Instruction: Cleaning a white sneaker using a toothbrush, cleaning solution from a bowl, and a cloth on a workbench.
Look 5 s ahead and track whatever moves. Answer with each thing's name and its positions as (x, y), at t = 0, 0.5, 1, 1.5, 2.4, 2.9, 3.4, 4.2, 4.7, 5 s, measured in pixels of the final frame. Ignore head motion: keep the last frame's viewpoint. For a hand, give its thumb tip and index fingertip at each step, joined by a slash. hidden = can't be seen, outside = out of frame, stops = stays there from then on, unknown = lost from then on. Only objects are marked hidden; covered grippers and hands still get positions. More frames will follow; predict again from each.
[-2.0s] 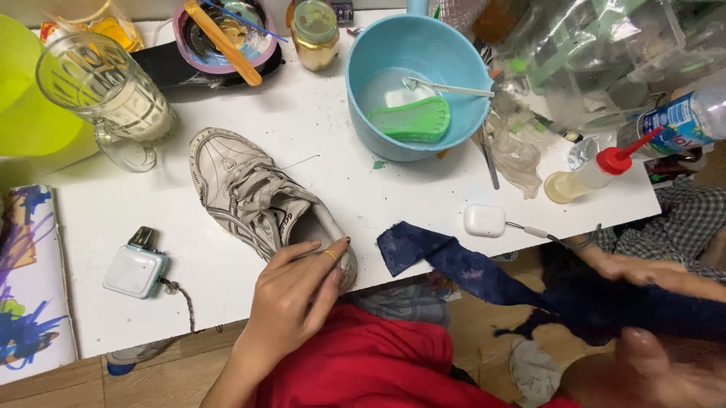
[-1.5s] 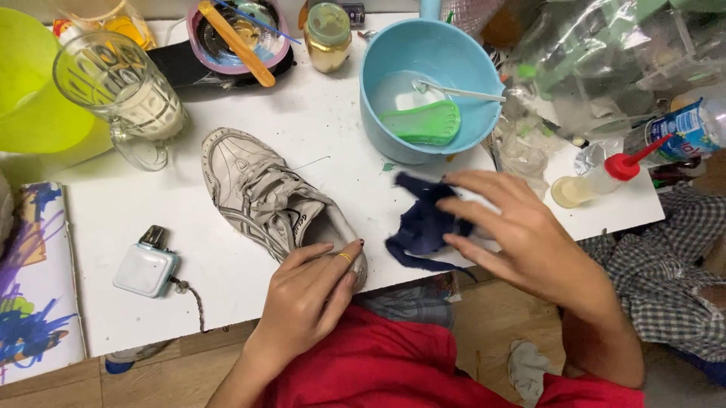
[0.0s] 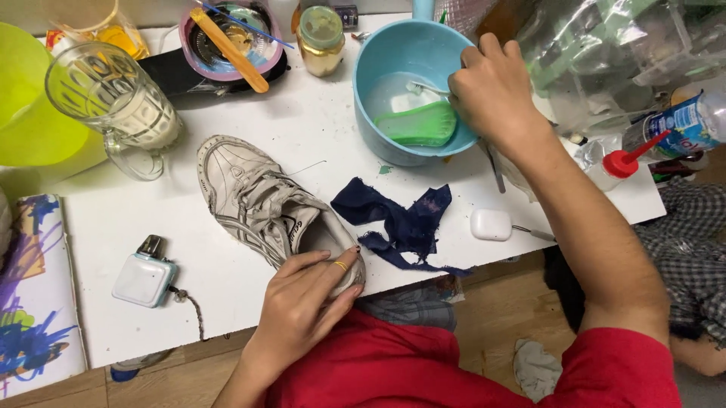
white sneaker: (279, 213) (279, 213) (279, 213) (279, 213) (279, 213) (279, 213) (279, 213) (279, 213) (294, 225) (277, 234)
white toothbrush: (448, 94) (440, 99) (433, 102) (440, 99) (451, 104) (429, 106) (462, 107) (519, 105) (527, 113) (512, 125)
left hand: (359, 283)/(352, 252) (359, 283)/(353, 254) (358, 283)/(352, 254) (357, 283)/(354, 254) (357, 283)/(353, 254) (356, 282)/(353, 254) (357, 282)/(353, 254) (366, 262)/(357, 233) (365, 293)/(364, 263) (371, 287)/(342, 297)
right hand: (467, 89)/(472, 87) (467, 102)/(467, 108) (457, 102)/(454, 107) (466, 102)/(458, 104) (485, 108)/(475, 110) (434, 101)/(444, 109) (494, 109)/(488, 114) (535, 108)/(537, 104) (539, 132)/(537, 122) (525, 150)/(526, 134)

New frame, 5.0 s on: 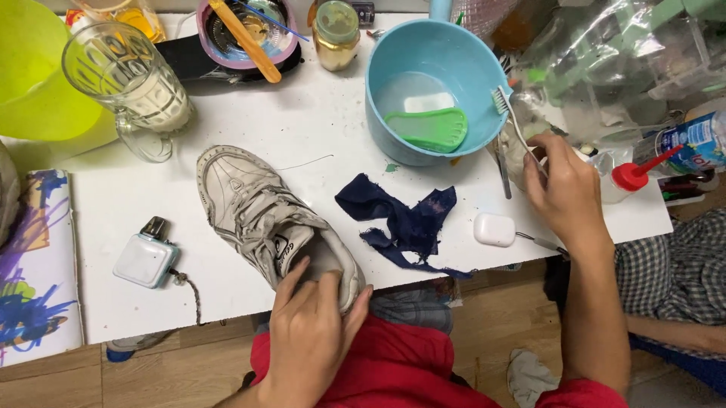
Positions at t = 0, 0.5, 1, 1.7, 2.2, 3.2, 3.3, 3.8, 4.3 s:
white sneaker: (278, 227) (334, 233) (337, 216) (331, 213) (329, 213) (321, 207) (319, 209) (320, 210) (324, 216)
white toothbrush: (521, 133) (527, 128) (516, 146) (540, 129) (532, 136) (390, 250) (385, 258) (375, 304) (388, 257)
left hand: (368, 285)/(338, 294) (354, 348)/(342, 337) (309, 314)/(310, 294) (284, 278)/(302, 281) (283, 271)/(290, 286) (282, 270)/(299, 285) (282, 270)/(299, 284) (281, 271)/(299, 287) (281, 271)/(297, 290)
right hand: (532, 159)/(534, 143) (534, 152)/(538, 144) (523, 157)/(529, 157) (541, 152)/(538, 144) (536, 153)/(532, 148) (390, 242)/(426, 263) (390, 240)/(424, 263) (388, 266)/(411, 290) (396, 244)/(421, 270)

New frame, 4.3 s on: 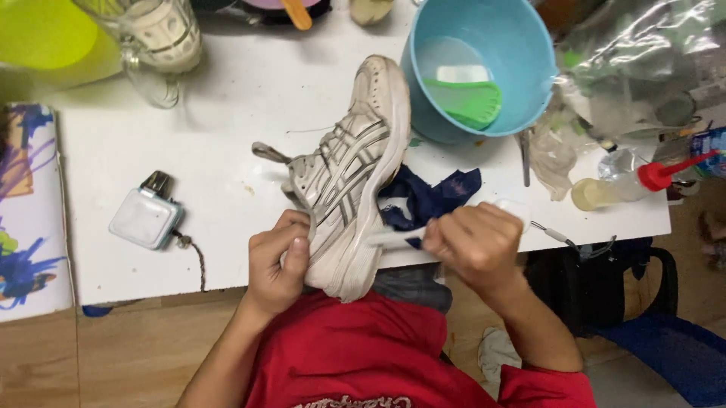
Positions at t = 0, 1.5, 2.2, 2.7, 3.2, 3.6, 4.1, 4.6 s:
white toothbrush: (416, 233) (425, 232) (419, 259) (418, 237) (400, 248) (409, 245) (394, 270) (375, 294)
right hand: (429, 221)/(449, 250) (436, 221)/(456, 251) (432, 239)/(453, 261) (431, 222)/(450, 249) (414, 233)/(435, 256) (422, 226)/(441, 252) (408, 245)/(429, 268) (390, 265)/(411, 283)

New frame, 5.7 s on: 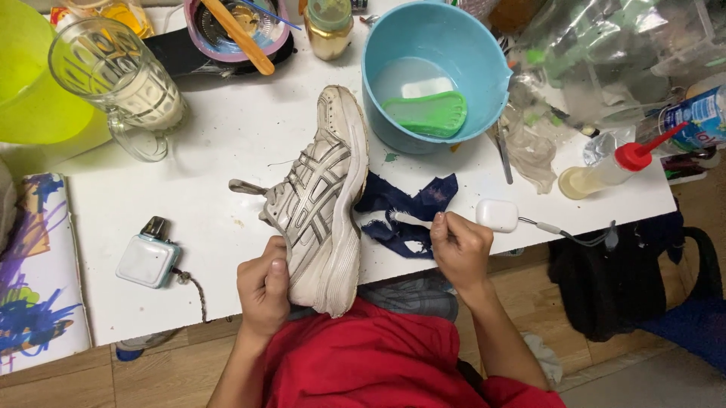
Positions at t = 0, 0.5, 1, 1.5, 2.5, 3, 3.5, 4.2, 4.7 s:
left hand: (278, 263)/(290, 285) (279, 262)/(293, 284) (279, 261)/(294, 283) (278, 261)/(293, 284) (278, 259)/(278, 285) stops

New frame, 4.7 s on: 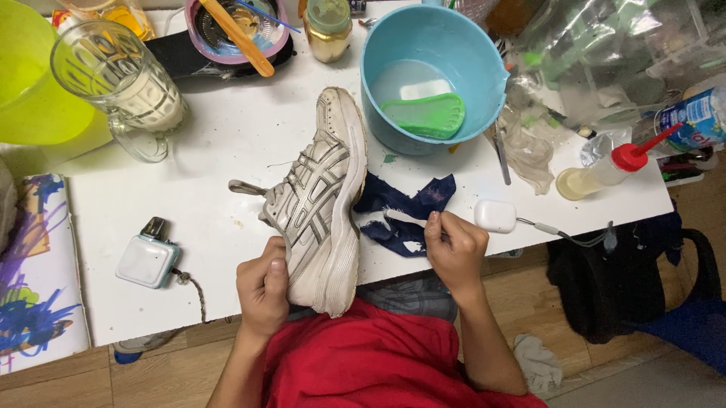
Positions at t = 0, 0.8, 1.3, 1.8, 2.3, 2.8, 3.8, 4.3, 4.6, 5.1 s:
white toothbrush: (424, 223) (424, 224) (453, 106) (427, 89) (427, 82) (425, 85) (438, 66) (488, 101) (506, 106) (503, 121)
right hand: (435, 214)/(441, 242) (434, 214)/(442, 243) (473, 96)/(490, 123) (429, 75)/(455, 88) (431, 68)/(456, 81) (429, 71)/(456, 87) (443, 49)/(469, 70) (510, 73)/(532, 104) (521, 93)/(544, 126) (519, 109)/(538, 148)

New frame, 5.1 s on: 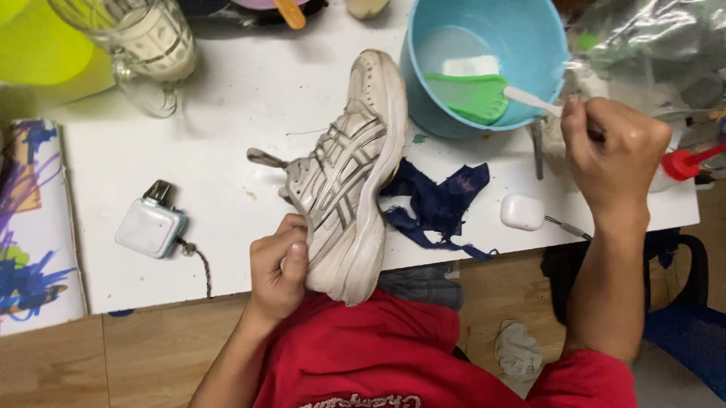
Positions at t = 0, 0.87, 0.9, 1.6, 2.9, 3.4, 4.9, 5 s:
white toothbrush: (554, 109) (545, 114) (546, 114) (534, 124) (384, 285) (425, 243) (413, 269) (427, 242)
left hand: (300, 243)/(292, 269) (296, 242)/(288, 267) (296, 242)/(289, 267) (297, 242)/(290, 266) (298, 241)/(308, 264) stops
right hand: (575, 97)/(587, 143) (563, 110)/(561, 141) (562, 111)/(561, 142) (561, 118)/(561, 152) (403, 263)/(423, 273) (428, 238)/(449, 257) (418, 253)/(441, 276) (433, 236)/(450, 262)

